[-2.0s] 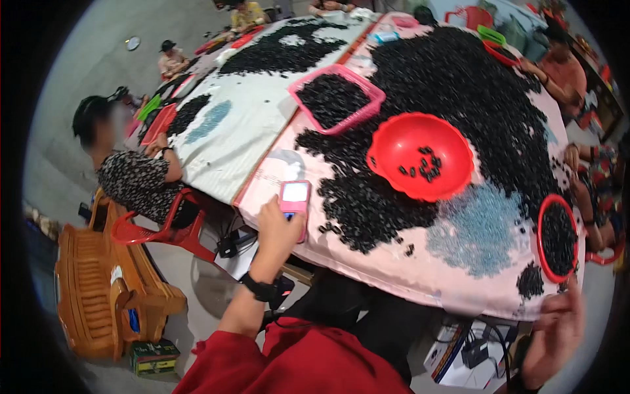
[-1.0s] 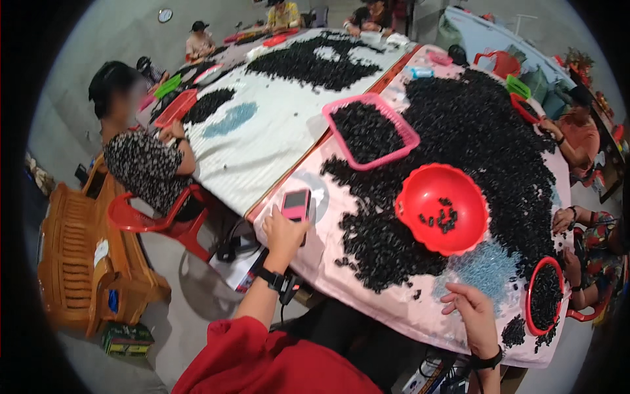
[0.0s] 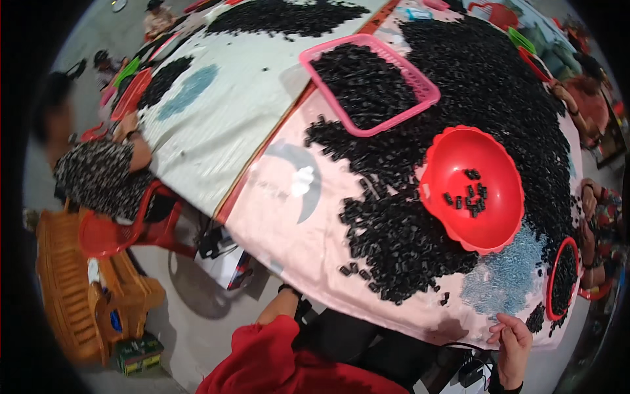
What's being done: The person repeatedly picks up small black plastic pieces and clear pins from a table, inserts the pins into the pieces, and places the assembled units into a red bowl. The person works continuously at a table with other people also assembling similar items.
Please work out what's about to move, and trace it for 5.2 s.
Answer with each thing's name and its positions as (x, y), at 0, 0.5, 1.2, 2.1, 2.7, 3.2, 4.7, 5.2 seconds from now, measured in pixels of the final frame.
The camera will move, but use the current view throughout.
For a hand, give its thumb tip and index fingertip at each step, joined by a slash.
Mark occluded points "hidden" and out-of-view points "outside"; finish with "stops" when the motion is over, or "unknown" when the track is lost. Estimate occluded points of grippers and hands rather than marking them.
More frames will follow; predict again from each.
left hand: (308, 271)/(301, 270) (305, 275)/(298, 274) (295, 267)/(290, 266) (436, 304)/(445, 294) (447, 276)/(469, 257) (441, 280)/(448, 270) (423, 318)/(429, 313) (427, 323)/(433, 317)
right hand: (505, 327)/(501, 317) (511, 319)/(506, 311) (511, 309)/(504, 298) (464, 308)/(472, 291) (466, 292)/(469, 285) (471, 289)/(475, 282) (442, 327)/(443, 322) (441, 330)/(444, 326)

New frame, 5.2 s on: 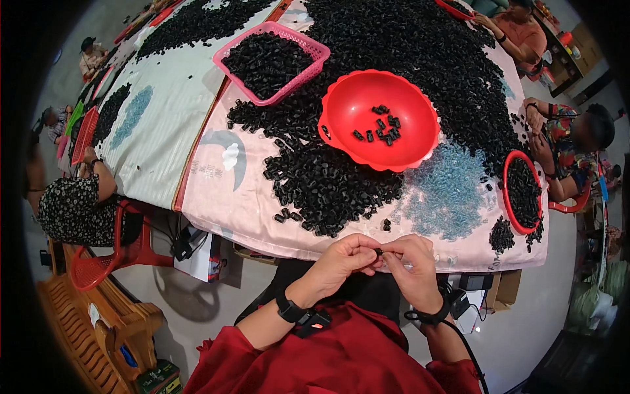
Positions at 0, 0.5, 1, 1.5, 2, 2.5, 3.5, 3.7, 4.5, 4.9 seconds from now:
small black plastic piece: (378, 252) (376, 255) (374, 273) (374, 263) (380, 256) (380, 259) (384, 260) stops
small clear pin: hidden hidden hidden (400, 232) (387, 252) (384, 254) (387, 257) (387, 257) hidden hidden
left hand: (372, 252)/(379, 247) (371, 255)/(378, 251) (369, 276)/(374, 270) (368, 264)/(376, 261) (376, 259)/(383, 252) (376, 262)/(382, 255) (379, 264)/(384, 257) (379, 265)/(384, 257) (378, 265)/(386, 263) (378, 265)/(386, 263)
right hand: (385, 255)/(385, 250) (384, 258)/(382, 253) (382, 232)/(394, 228) (400, 235)/(401, 232) (392, 256)/(394, 253) (389, 258)/(391, 256) (394, 261)/(395, 261) (390, 261)/(395, 263) (392, 268)/(389, 257) (387, 273)/(389, 257)

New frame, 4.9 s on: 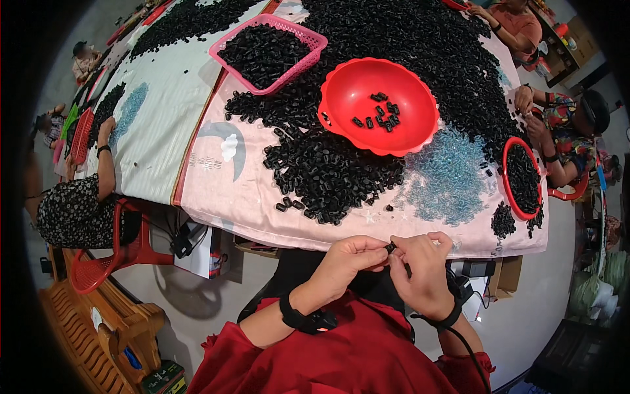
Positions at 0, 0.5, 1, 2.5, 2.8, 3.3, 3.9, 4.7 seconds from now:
small black plastic piece: (390, 248) (390, 249) hidden hidden hidden (379, 163) hidden hidden
left hand: (382, 250)/(390, 249) (383, 248)/(391, 249) (384, 246)/(389, 251) (384, 254)/(385, 262) (374, 247)/(370, 258) (371, 148)/(380, 174) (442, 268)/(437, 234) (438, 268)/(434, 255)
right hand: (392, 259)/(393, 242) (390, 260)/(392, 241) (384, 265)/(392, 241) (372, 272)/(386, 265) (368, 269)/(382, 259) (483, 179)/(471, 181) (493, 166)/(488, 163) (454, 164)/(441, 162)

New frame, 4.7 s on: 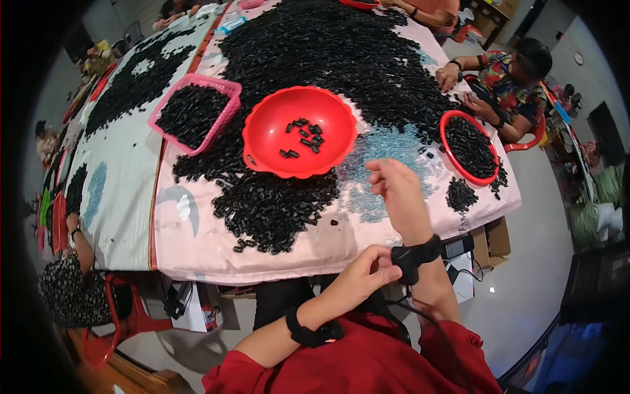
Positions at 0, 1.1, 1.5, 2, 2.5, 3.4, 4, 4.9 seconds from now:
left hand: (396, 265)/(392, 253) (381, 261)/(380, 245) (405, 255)/(399, 240) (400, 279)/(405, 249) (391, 255)/(398, 252) (320, 233)/(318, 229) (335, 232)/(336, 226) (322, 251)/(319, 236)
right hand: (382, 163)/(369, 165) (393, 180)/(381, 181) (393, 169)/(382, 167) (383, 165)/(376, 157) (365, 184)/(353, 174) (361, 216)/(356, 209) (352, 218)/(351, 214) (344, 221)/(336, 216)

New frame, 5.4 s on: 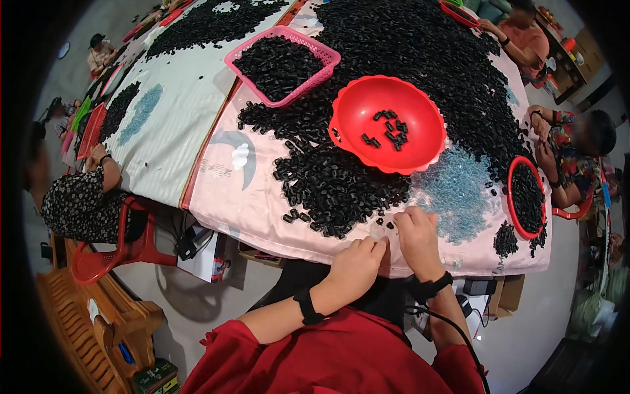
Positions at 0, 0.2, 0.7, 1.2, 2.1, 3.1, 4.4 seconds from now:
left hand: (373, 257)/(384, 236) (360, 240)/(366, 217) (358, 233)/(359, 228) (360, 252)/(357, 252) (354, 251)/(357, 247) (351, 253)/(356, 248) (355, 253)/(364, 253)
right hand: (401, 225)/(398, 218) (403, 227)/(403, 221) (399, 255)/(395, 237) (392, 256)/(388, 238) (387, 267)/(377, 246) (386, 279)/(376, 256) (371, 299)/(363, 285)

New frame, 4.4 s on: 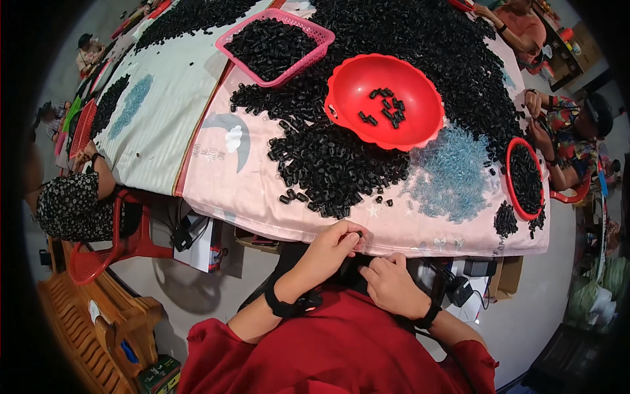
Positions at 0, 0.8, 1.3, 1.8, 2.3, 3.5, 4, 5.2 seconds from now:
small black plastic piece: (358, 234) (361, 234) (368, 240) (375, 247) (378, 245) (380, 249) (381, 251) (379, 243)
left hand: (355, 234)/(364, 233) (358, 235)/(369, 233) (362, 238)/(377, 235) (376, 249)/(387, 239) (376, 245)/(382, 238) (377, 252)/(380, 242) (377, 256)/(380, 249) (376, 250)/(380, 242)
right hand: (372, 281)/(364, 266) (392, 272)/(389, 255) (397, 256)/(394, 246) (399, 246)/(399, 238) (394, 251)/(392, 242) (386, 250)/(386, 243) (396, 206)/(396, 196) (385, 247)/(384, 236)

